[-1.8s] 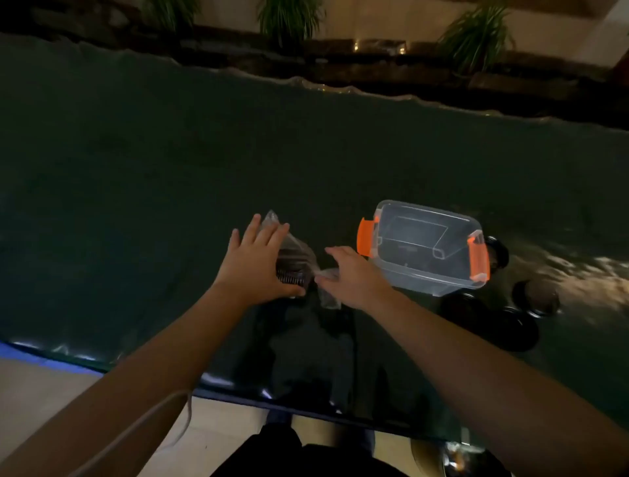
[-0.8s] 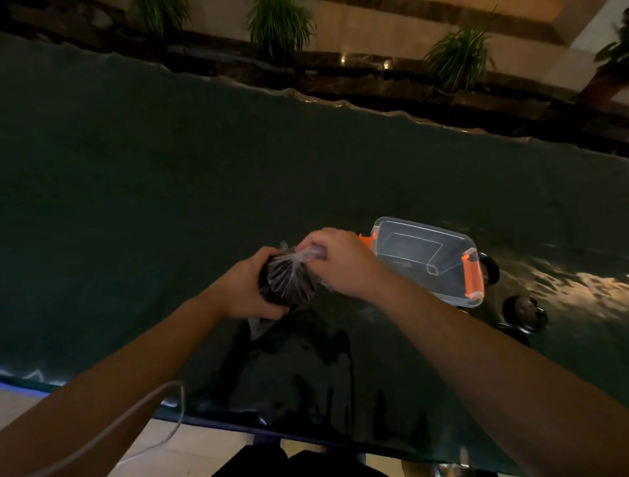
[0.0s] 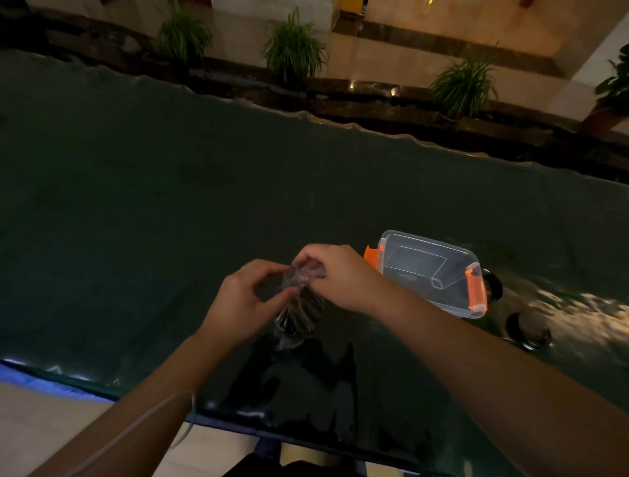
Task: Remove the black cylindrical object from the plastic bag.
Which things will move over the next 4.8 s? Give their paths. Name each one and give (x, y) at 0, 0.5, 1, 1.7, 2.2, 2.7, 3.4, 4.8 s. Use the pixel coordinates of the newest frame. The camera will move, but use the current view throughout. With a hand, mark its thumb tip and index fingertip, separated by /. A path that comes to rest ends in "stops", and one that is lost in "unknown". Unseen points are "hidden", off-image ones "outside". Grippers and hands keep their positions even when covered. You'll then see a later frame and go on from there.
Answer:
clear plastic bag: (299, 304) (294, 295) (293, 300) (302, 291) (336, 275) (298, 298) (339, 303) (387, 325)
black ribbed cylinder of stacked lids: (299, 315) (299, 315) (299, 315) (299, 315) (346, 310) (311, 310) (349, 324) (406, 327)
left hand: (295, 293)/(289, 270) (284, 281)/(270, 288) (276, 283)/(294, 270) (272, 298)/(279, 248) (338, 319)/(339, 241) (254, 283)/(253, 298) (319, 303)/(310, 315) (393, 306)/(391, 310)
right hand: (304, 279)/(291, 268) (310, 294)/(307, 275) (301, 286)/(304, 273) (332, 305)/(331, 266) (347, 316)/(338, 302) (319, 331)/(313, 303) (355, 326)/(352, 320) (404, 316)/(371, 312)

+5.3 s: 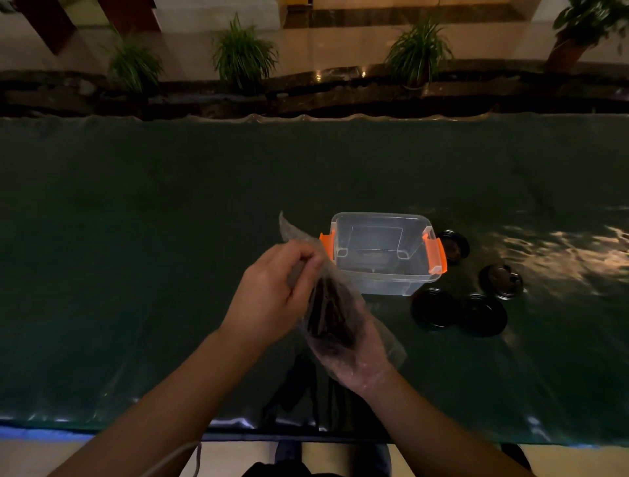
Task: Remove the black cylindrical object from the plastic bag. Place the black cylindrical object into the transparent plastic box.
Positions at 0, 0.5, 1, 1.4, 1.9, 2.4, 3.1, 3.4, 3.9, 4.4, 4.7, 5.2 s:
clear plastic bag: (336, 306) (325, 302) (312, 273) (261, 285) (259, 314) (217, 322) stops
black ribbed cylinder of stacked lids: (332, 313) (322, 312) (323, 314) (336, 312) (344, 320) (353, 316) (402, 287) (404, 244) (380, 243) (380, 264) (379, 266) (371, 263)
left hand: (320, 265)/(318, 264) (302, 247)/(300, 248) (279, 218)/(289, 225) (222, 257)/(230, 257) (204, 306)/(206, 312) (318, 303)/(307, 274) (388, 297)/(379, 264) (381, 246)/(375, 230) (363, 238)/(352, 223) (368, 257)/(352, 245) (372, 258)/(356, 248) (389, 263)/(373, 248)
right hand: (337, 299)/(313, 299) (330, 298)/(306, 299) (337, 298)/(311, 300) (358, 304)/(332, 306) (365, 313)/(352, 315) (379, 310)/(368, 312) (445, 279)/(437, 267) (438, 237)/(432, 223) (403, 246)/(404, 232) (398, 257)/(398, 249) (397, 254)/(396, 258) (390, 255)/(386, 259)

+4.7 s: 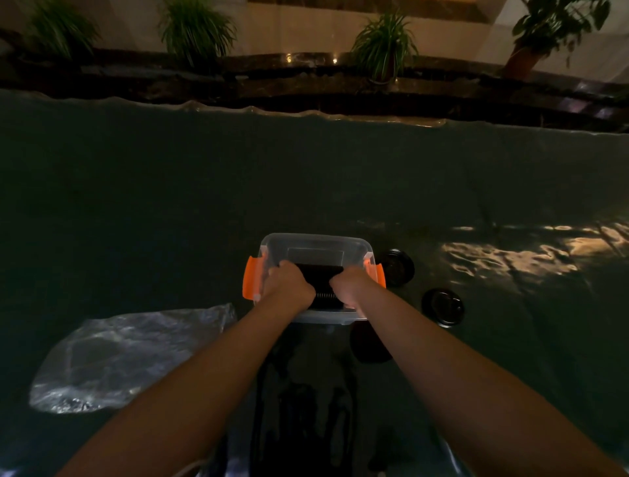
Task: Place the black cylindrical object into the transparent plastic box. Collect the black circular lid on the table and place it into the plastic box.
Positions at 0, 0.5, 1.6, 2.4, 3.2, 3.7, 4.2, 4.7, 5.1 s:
black ribbed cylinder of stacked lids: (320, 286) (311, 284) (306, 286) stops
black round cup lid: (368, 343) (368, 343) (368, 343) (379, 337) (419, 356) (418, 362) (418, 362) hidden hidden
black round cup lid: (442, 307) (442, 307) (442, 307) (442, 307) (442, 307) (442, 306) (451, 327) (414, 358) (415, 361)
left hand: (306, 287)/(291, 273) (322, 296)/(308, 275) (373, 338)/(356, 278) (371, 363)/(377, 348) (414, 382)/(415, 371) (405, 385)/(397, 356) (391, 383)/(380, 353) (386, 385)/(375, 352) (377, 407)/(368, 358)
right hand: (335, 280)/(335, 284) (327, 283)/(324, 286) (401, 292)/(399, 254) (426, 378)/(420, 364) (467, 341)/(469, 319) (435, 313)/(458, 297) (454, 347)/(459, 338) (423, 392)/(417, 378) (398, 291)/(397, 270)

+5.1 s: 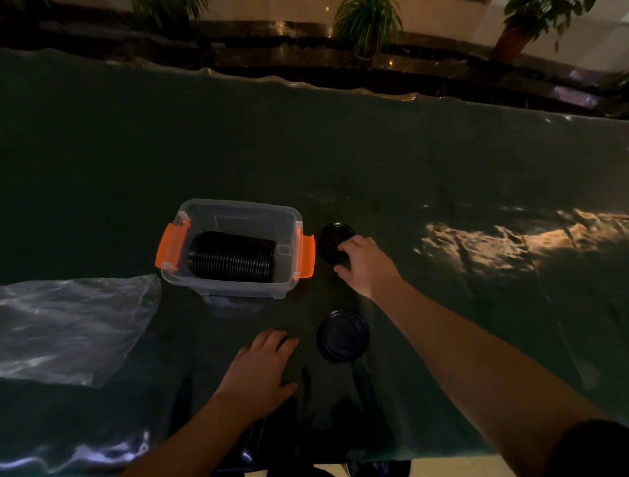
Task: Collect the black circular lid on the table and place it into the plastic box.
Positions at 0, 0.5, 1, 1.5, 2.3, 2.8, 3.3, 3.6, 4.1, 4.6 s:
black round cup lid: (337, 242) (341, 255) (345, 335) (347, 331) (336, 300) (288, 232) (286, 245) (280, 241) (276, 260) (271, 263)
left hand: (298, 381)/(297, 333) (293, 385)/(291, 344) (325, 359)/(312, 322) (322, 324)/(333, 334) (289, 301)/(309, 309) (244, 278)/(242, 242) (259, 295)/(271, 256) (246, 301)/(266, 256) (243, 299)/(265, 253) (245, 299)/(262, 250)
right hand: (337, 266)/(339, 244) (349, 274)/(346, 272) (367, 385)/(358, 363) (336, 367)/(347, 338) (326, 318)/(335, 322) (276, 242)/(283, 244) (274, 251)/(297, 227) (273, 247)/(292, 222) (275, 260)/(280, 249) (268, 261)/(265, 255)

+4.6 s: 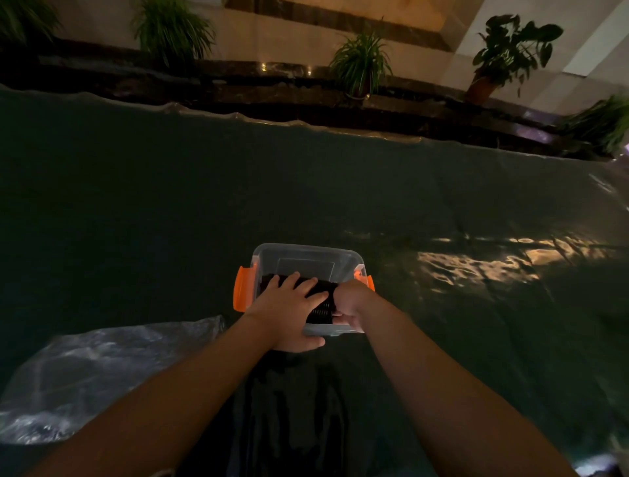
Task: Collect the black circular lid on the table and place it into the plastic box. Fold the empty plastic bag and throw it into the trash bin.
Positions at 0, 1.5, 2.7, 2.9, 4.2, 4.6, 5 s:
clear plastic bag: (88, 371) (88, 371) (145, 341) (156, 331) (214, 270) (224, 282) (228, 324)
left hand: (323, 338)/(328, 290) (305, 333)/(285, 260) (71, 406)/(100, 397) outside/(36, 368) (37, 323)/(60, 297) (16, 342)/(63, 355) (99, 383)/(117, 276)
right hand: (333, 299)/(325, 293) (328, 327)/(341, 269) (206, 375)/(159, 340) (148, 368)/(141, 361) (238, 297)/(212, 279) (241, 306)/(220, 310) (223, 310)/(201, 270)

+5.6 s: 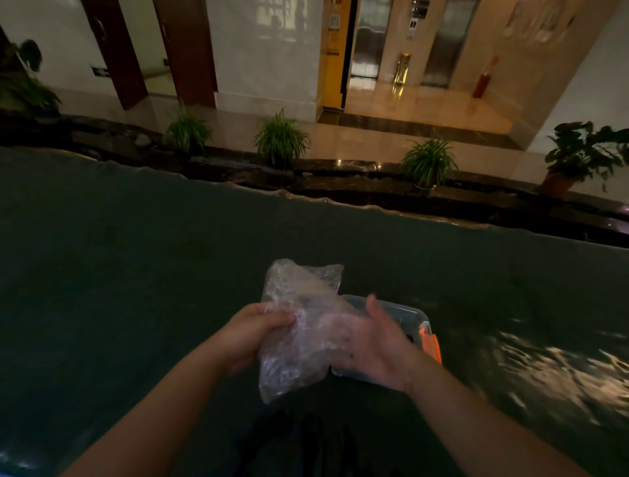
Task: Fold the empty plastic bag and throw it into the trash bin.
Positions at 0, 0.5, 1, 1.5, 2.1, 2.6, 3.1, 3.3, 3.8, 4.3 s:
clear plastic bag: (303, 327) (320, 344) (330, 354) (324, 328) (343, 355) (497, 450) outside outside outside outside
left hand: (296, 322)/(302, 321) (292, 323)/(304, 312) (298, 364)/(309, 327) (314, 337)/(318, 327) (334, 346)/(327, 334) (483, 460)/(484, 402) outside outside outside outside
right hand: (340, 305)/(316, 314) (336, 333)/(326, 327) (355, 309)/(338, 296) (324, 330)/(315, 325) (363, 316)/(352, 339) (524, 476)/(520, 465) outside outside outside outside

